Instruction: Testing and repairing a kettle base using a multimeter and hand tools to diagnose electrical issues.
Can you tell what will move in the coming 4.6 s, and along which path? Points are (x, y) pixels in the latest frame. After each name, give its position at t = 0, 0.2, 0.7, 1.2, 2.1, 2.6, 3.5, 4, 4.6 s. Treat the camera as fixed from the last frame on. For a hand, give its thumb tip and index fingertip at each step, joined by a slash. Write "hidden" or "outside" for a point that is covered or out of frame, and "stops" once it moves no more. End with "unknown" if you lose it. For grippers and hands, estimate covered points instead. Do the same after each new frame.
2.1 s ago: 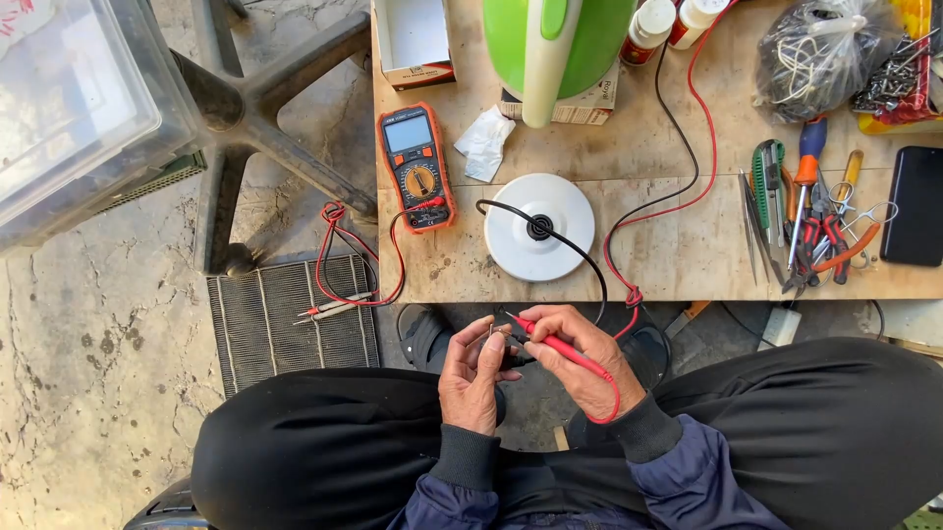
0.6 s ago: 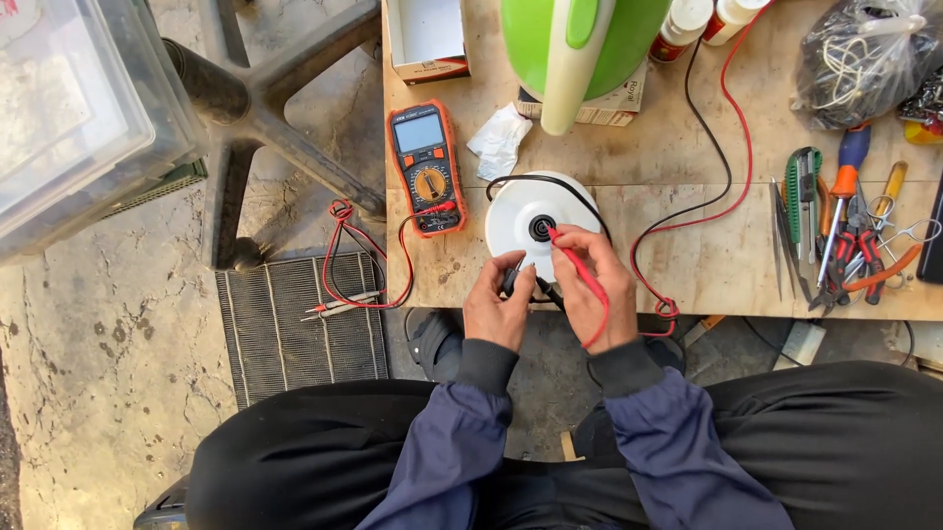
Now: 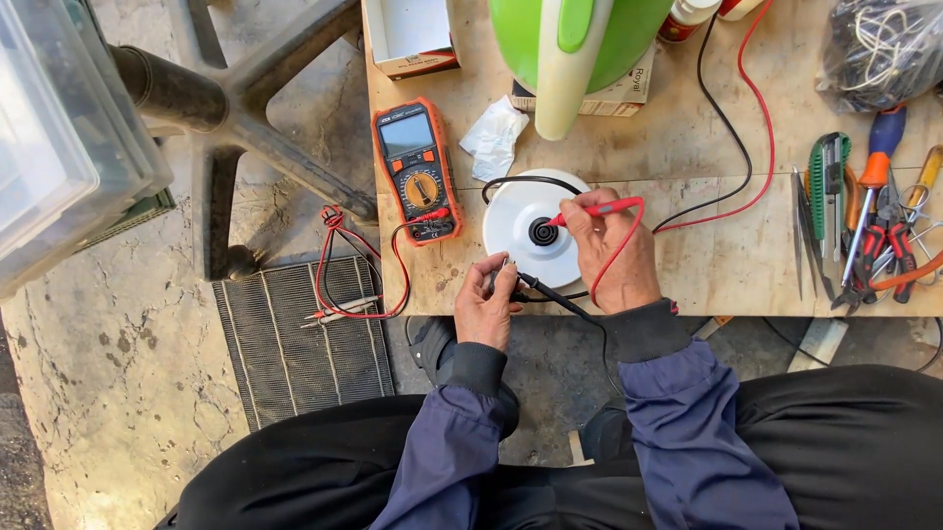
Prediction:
red multimeter test probe: (597, 211) (588, 215) (566, 217) (559, 204) (576, 227) (573, 244) (580, 244) (561, 254) (575, 238)
right hand: (567, 202)/(571, 210) (560, 205)/(568, 211) (538, 215)/(549, 216) (538, 206)/(544, 207) (551, 227)/(554, 224) (549, 242)/(550, 238) (550, 238)/(555, 235) (539, 248)/(537, 244) (547, 235)/(550, 232)

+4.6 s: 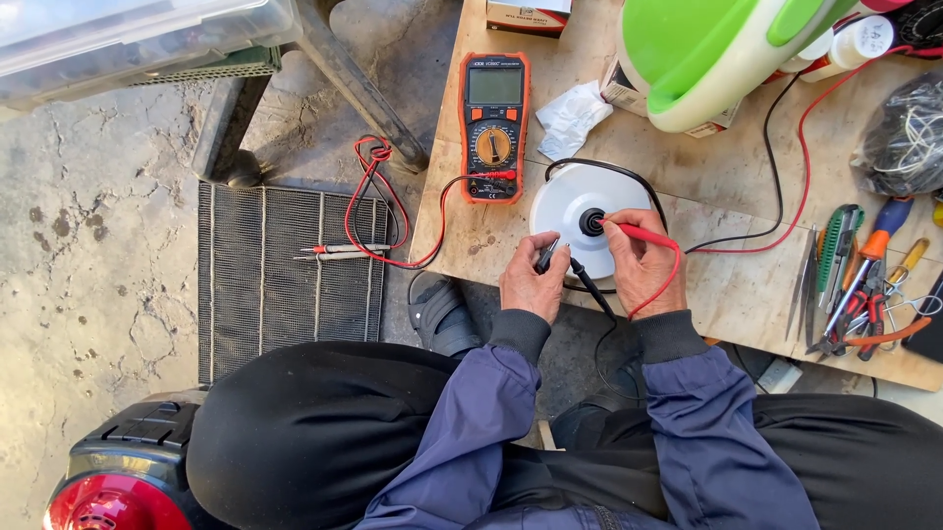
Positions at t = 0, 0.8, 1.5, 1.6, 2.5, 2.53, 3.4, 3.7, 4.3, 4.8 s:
red multimeter test probe: (638, 233) (640, 209) (639, 214) (642, 212) (777, 295) (789, 302) outside outside (887, 366) (902, 306)
black multimeter test probe: (591, 287) (595, 287) (593, 287) (593, 287) (603, 303) (604, 309) (567, 341) (563, 319) (605, 342) (873, 281)
black kettle base power cord with plug: (628, 172) (625, 170) (628, 174) (628, 174) (693, 243) (693, 251) (588, 339) stops
left hand: (563, 250)/(552, 237) (566, 249)/(556, 235) (566, 249)/(556, 235) (566, 249)/(554, 236) (583, 278)/(558, 254) (584, 283)/(558, 258) (595, 381)/(611, 366) (559, 325)/(557, 318) (604, 348)/(593, 332) (795, 44)/(714, 22)
right hand: (610, 223)/(613, 221) (612, 202)/(616, 207) (612, 209)/(618, 209) (615, 209)/(621, 211) (749, 284)/(786, 241) (759, 289)/(798, 245) outside outside (860, 372)/(840, 351) (849, 317)/(830, 320)

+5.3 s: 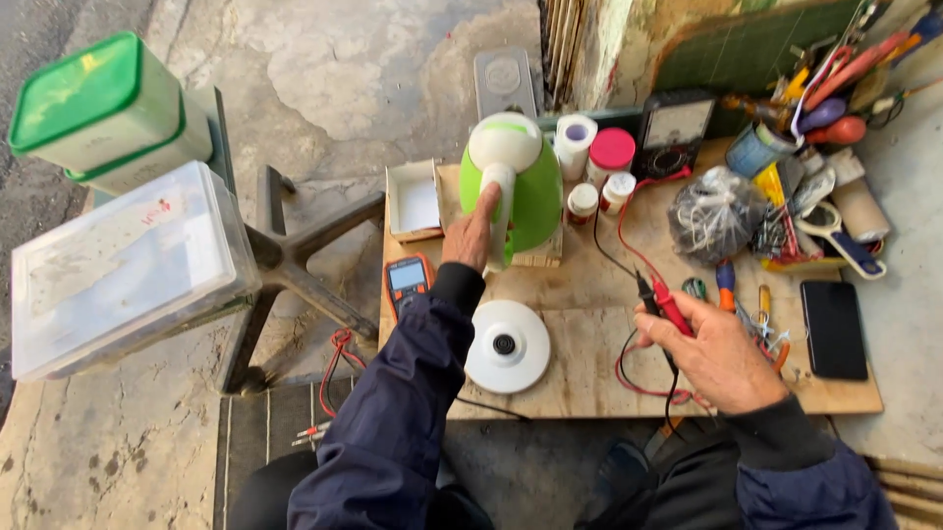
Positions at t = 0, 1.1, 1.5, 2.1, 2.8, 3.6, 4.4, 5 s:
red multimeter test probe: (670, 308) (641, 317) (570, 418) (629, 423) (604, 464) hidden hidden (662, 445)
black multimeter test probe: (651, 305) (619, 314) (558, 427) (615, 425) (587, 490) hidden hidden (649, 439)
green and white electric kettle: (511, 187) (547, 409) (531, 463) (516, 445) (468, 406) (433, 364) (426, 385) (480, 473)
left hand: (495, 184)/(507, 220) (548, 478)/(522, 437) outside (561, 522)/(509, 486) (572, 469)/(575, 433) (567, 435)/(568, 394) (558, 430)/(535, 391) (522, 368)/(488, 375)
right hand: (641, 314)/(635, 311) (618, 336)/(620, 333) (539, 451)/(564, 438) (585, 421)/(608, 474) (582, 443)/(584, 470) (586, 502)/(582, 524) (577, 460)/(579, 478) (624, 428)/(624, 418)

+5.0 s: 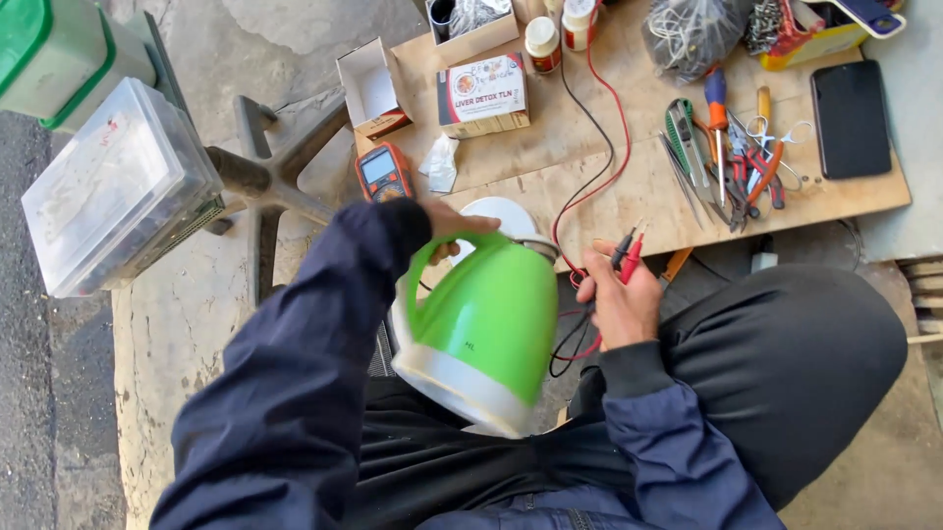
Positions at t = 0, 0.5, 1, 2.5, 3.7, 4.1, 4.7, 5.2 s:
red multimeter test probe: (629, 262) (646, 208) (669, 136) (708, 50) (612, 174) (597, 175) (596, 180) (587, 199)
black multimeter test probe: (616, 259) (801, 233) (651, 135) (689, 16) (585, 177) (571, 179) (569, 182) (549, 196)
green and white electric kettle: (479, 331) (603, 318) (653, 283) (609, 245) (652, 230) (646, 240) (630, 251) (566, 233)
left hand: (493, 223)/(467, 239) (506, 317)/(526, 341) (553, 319)/(586, 312) (533, 290)/(574, 298) (560, 291)/(577, 293) (582, 298)/(582, 290) (586, 301)/(581, 286) (489, 271)/(482, 252)
right hand: (587, 251)/(592, 247) (825, 160)/(804, 140) (627, 150)/(634, 168) (681, 65)/outside (590, 194)/(604, 167) (570, 195)/(584, 174) (570, 197)/(580, 176) (568, 217)/(595, 204)

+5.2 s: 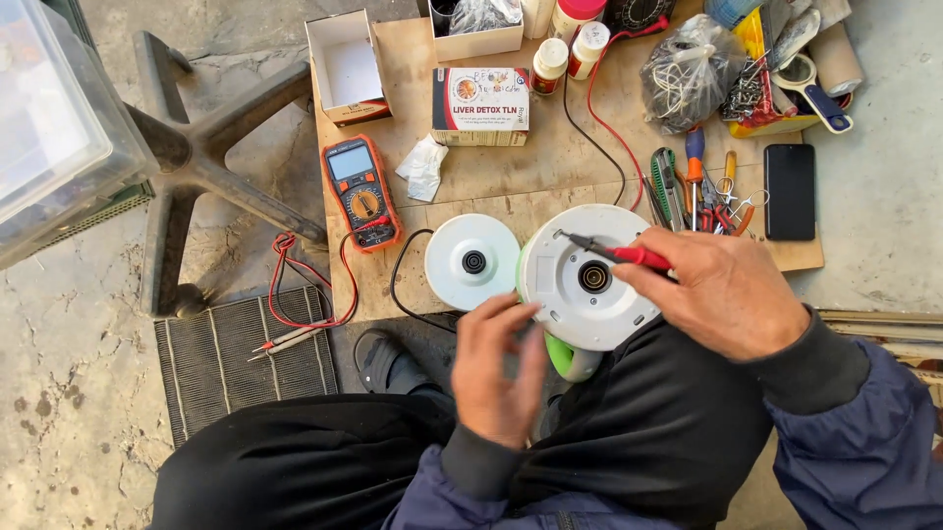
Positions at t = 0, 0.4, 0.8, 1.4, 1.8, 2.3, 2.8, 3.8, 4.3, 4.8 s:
red multimeter test probe: (639, 258) (656, 208) (885, 162) (722, 205) (665, 215) (657, 220) (652, 231) stops
black multimeter test probe: (597, 247) (559, 253) (528, 296) (545, 278) stops
left hand: (535, 326)/(532, 305) (549, 253)/(550, 230) (561, 300)/(562, 281) (577, 279)/(573, 271) stops
right hand: (620, 274)/(645, 263) (669, 239)/(644, 201) (903, 149)/(901, 123) (709, 212)/(680, 235) (638, 231)/(630, 228) (629, 238)/(619, 233) (627, 245)/(621, 241) (626, 249)/(627, 256) (630, 251)/(628, 252) (625, 247)/(633, 260)

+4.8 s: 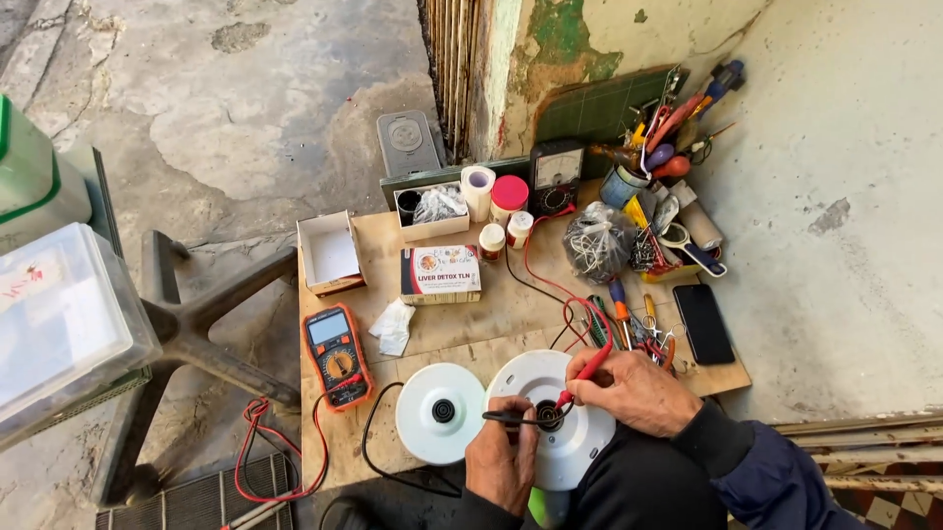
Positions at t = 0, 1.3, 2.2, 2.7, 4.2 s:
red multimeter test probe: (586, 371) (587, 370) (592, 368) (592, 366) (639, 334)
black multimeter test probe: (508, 418) (508, 416) (511, 416) (510, 416) (541, 411)
left hand: (532, 415)/(529, 409) (530, 411)/(525, 409) (533, 414)/(530, 409) (533, 415)/(530, 408) (558, 424)/(555, 402)
right hand: (567, 386)/(576, 396) (572, 382)/(567, 381) (574, 383)/(581, 399) (576, 380)/(584, 400) (612, 335)/(601, 326)

